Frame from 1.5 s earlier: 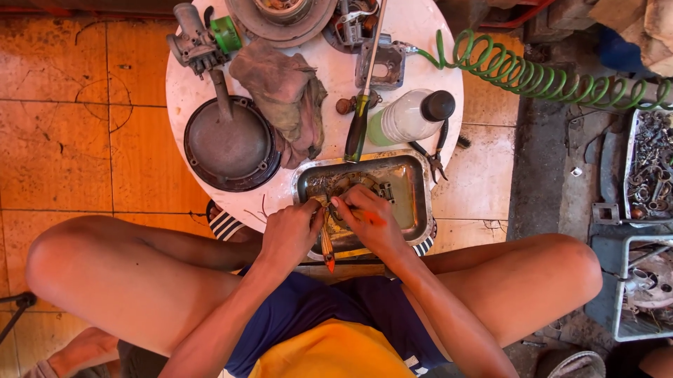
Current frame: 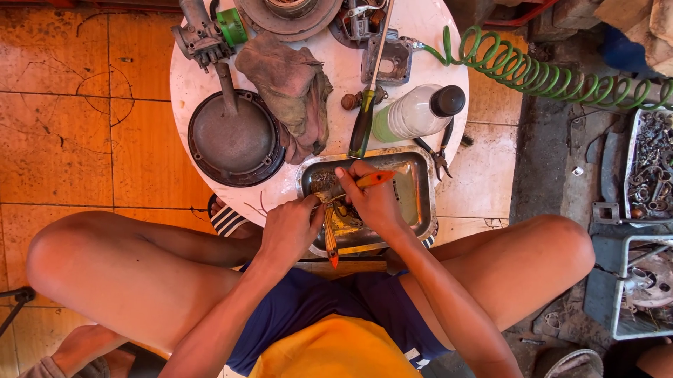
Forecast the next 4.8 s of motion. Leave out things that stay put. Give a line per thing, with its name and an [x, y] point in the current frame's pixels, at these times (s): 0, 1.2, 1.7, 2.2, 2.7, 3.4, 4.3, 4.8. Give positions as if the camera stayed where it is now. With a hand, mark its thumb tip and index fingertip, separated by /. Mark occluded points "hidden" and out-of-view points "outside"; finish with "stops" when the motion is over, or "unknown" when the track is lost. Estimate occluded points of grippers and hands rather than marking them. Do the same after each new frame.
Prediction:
orange-handled paintbrush with dark bristles: [357, 185] [366, 207] [364, 206] [358, 208] [364, 220] [373, 214] [437, 227] [394, 267]
round stator coil with wires: [352, 205] [354, 191] [356, 192] [358, 191] [357, 191] [356, 194] [362, 201] [363, 200]
right hand: [339, 170]/[346, 188] [352, 183]/[352, 203] [354, 185]/[353, 202] [345, 190]/[347, 208] [337, 199]/[344, 217] [355, 191]/[358, 205] [428, 208]/[436, 228] [372, 238]/[381, 251]

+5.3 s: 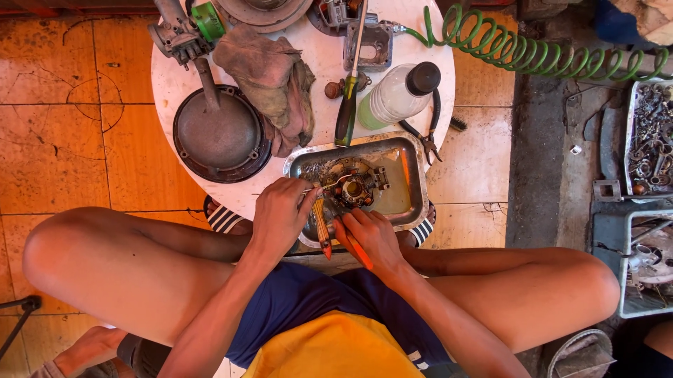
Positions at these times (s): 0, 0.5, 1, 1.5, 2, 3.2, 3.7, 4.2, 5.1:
orange-handled paintbrush with dark bristles: [351, 242] [360, 242] [362, 244] [408, 217] [398, 234] [368, 196] [370, 197] [378, 193] [384, 194]
right hand: [335, 220]/[347, 228] [345, 217]/[355, 231] [350, 218]/[359, 231] [394, 201]/[400, 215] [381, 208]/[387, 227] [352, 172]/[355, 195] [352, 167]/[359, 192] [359, 170]/[368, 197] [372, 178]/[373, 198]

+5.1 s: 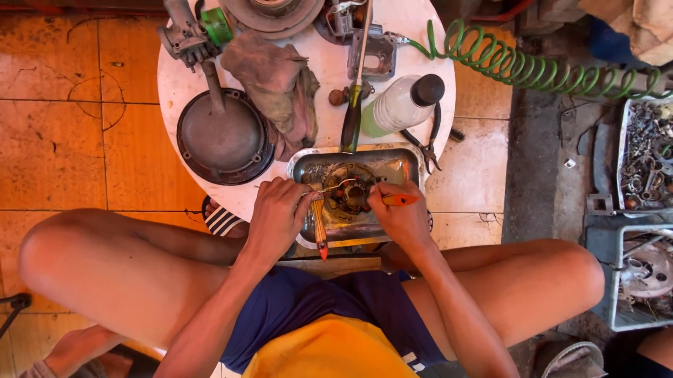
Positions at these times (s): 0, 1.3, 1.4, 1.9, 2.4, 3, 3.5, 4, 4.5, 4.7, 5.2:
orange-handled paintbrush with dark bristles: [386, 200] [387, 203] [384, 199] [385, 199] [423, 199] [369, 254] [366, 244] [416, 212] [404, 192] [409, 189] [393, 210]
left hand: [316, 192]/[312, 194] [318, 193]/[313, 193] [318, 192]/[313, 194] [319, 193]/[315, 194] [319, 193]/[313, 193] [329, 197]/[322, 202] [326, 194]/[321, 202] [328, 197]/[321, 204] [337, 202]/[329, 207] stops
right hand: [375, 183]/[375, 203] [366, 181]/[376, 205] [369, 179]/[375, 201] [361, 183]/[373, 202] [413, 176]/[415, 202] [352, 228]/[364, 239] [349, 222]/[361, 236] [402, 192]/[407, 211] [393, 173]/[394, 187] [397, 169]/[393, 190] [370, 195]/[382, 211]

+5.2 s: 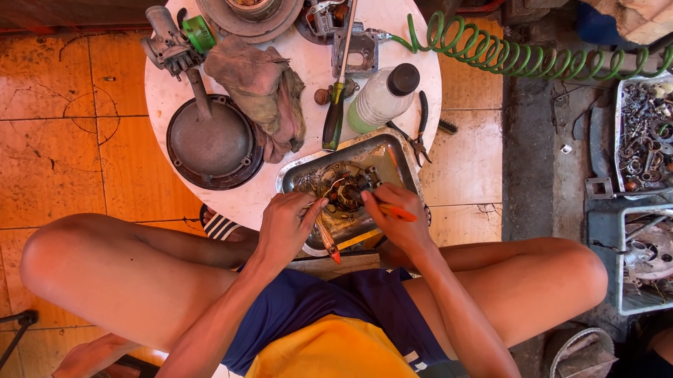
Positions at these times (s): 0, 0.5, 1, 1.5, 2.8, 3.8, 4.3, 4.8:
orange-handled paintbrush with dark bristles: [385, 207] [370, 193] [365, 195] [415, 192] [345, 245] [362, 258] [373, 251] [378, 249]
left hand: [325, 200]/[318, 209] [331, 206]/[326, 216] [343, 219]/[334, 230] [314, 204]/[305, 203] [327, 175]/[317, 164] [321, 173]/[314, 165] [318, 176]/[310, 168] [314, 176]/[310, 169]
right hand: [362, 194]/[374, 208] [351, 180]/[362, 195] [348, 182]/[357, 195] [396, 187]/[406, 188] [337, 243]/[333, 230] [347, 248]/[342, 242] [360, 242]/[354, 240] [367, 241]/[359, 243]

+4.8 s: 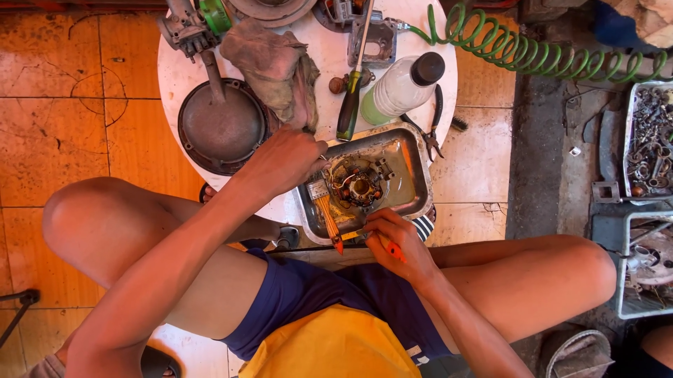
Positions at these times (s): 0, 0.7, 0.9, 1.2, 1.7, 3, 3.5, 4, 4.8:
orange-handled paintbrush with dark bristles: [383, 240] [413, 204] [415, 188] [360, 180] [352, 178] [339, 179] [327, 178] [321, 175] [358, 173]
round stator coil with wires: [360, 186] [357, 187] [357, 187] [343, 188] [340, 189] [340, 191] [341, 193] [342, 190] [348, 189]
left hand: [322, 165]/[318, 157] [315, 182]/[306, 188] [318, 199]/[307, 208] [314, 204]/[299, 210] [312, 205]/[298, 214] [312, 202]/[300, 210] [310, 203]/[298, 207] [312, 200]/[301, 204] [308, 204]/[297, 213]
right hand: [372, 232]/[363, 234] [407, 197]/[397, 193] [401, 168]/[391, 173] [345, 168]/[342, 178] [336, 164]/[337, 178] [320, 165]/[329, 180] [315, 166]/[333, 181] [308, 162]/[322, 174] [343, 160]/[344, 170]

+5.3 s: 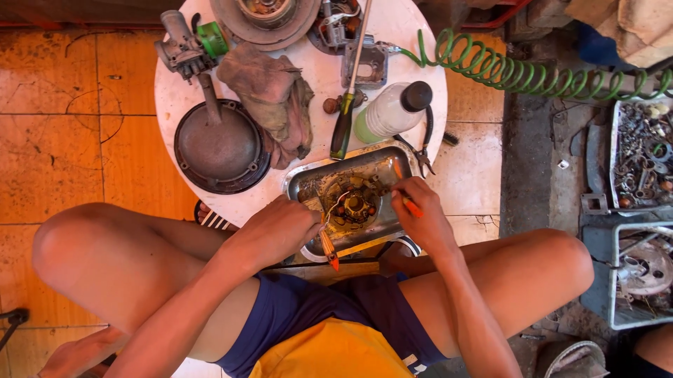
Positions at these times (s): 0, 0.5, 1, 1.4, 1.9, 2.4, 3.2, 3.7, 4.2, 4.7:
orange-handled paintbrush with dark bristles: [403, 198] [368, 201] [314, 190] [317, 191] [343, 193] [351, 192] [357, 186] [366, 172] [377, 169] [396, 170]
left hand: [317, 226]/[306, 235] [326, 245]/[313, 262] [336, 246]/[324, 258] [335, 248]/[323, 261] [322, 246]/[313, 262] [314, 242]/[311, 253] [316, 240]/[312, 256] [326, 243]/[317, 257] [317, 243]/[311, 253] [310, 236]/[304, 245]
right hand: [396, 193]/[391, 191] [350, 184]/[349, 197] [302, 183]/[321, 189] [305, 182]/[329, 197] [324, 180]/[339, 201] [327, 181]/[341, 199] [339, 171]/[342, 186] [350, 156]/[354, 174] [364, 148]/[361, 170] [387, 153]/[381, 172]

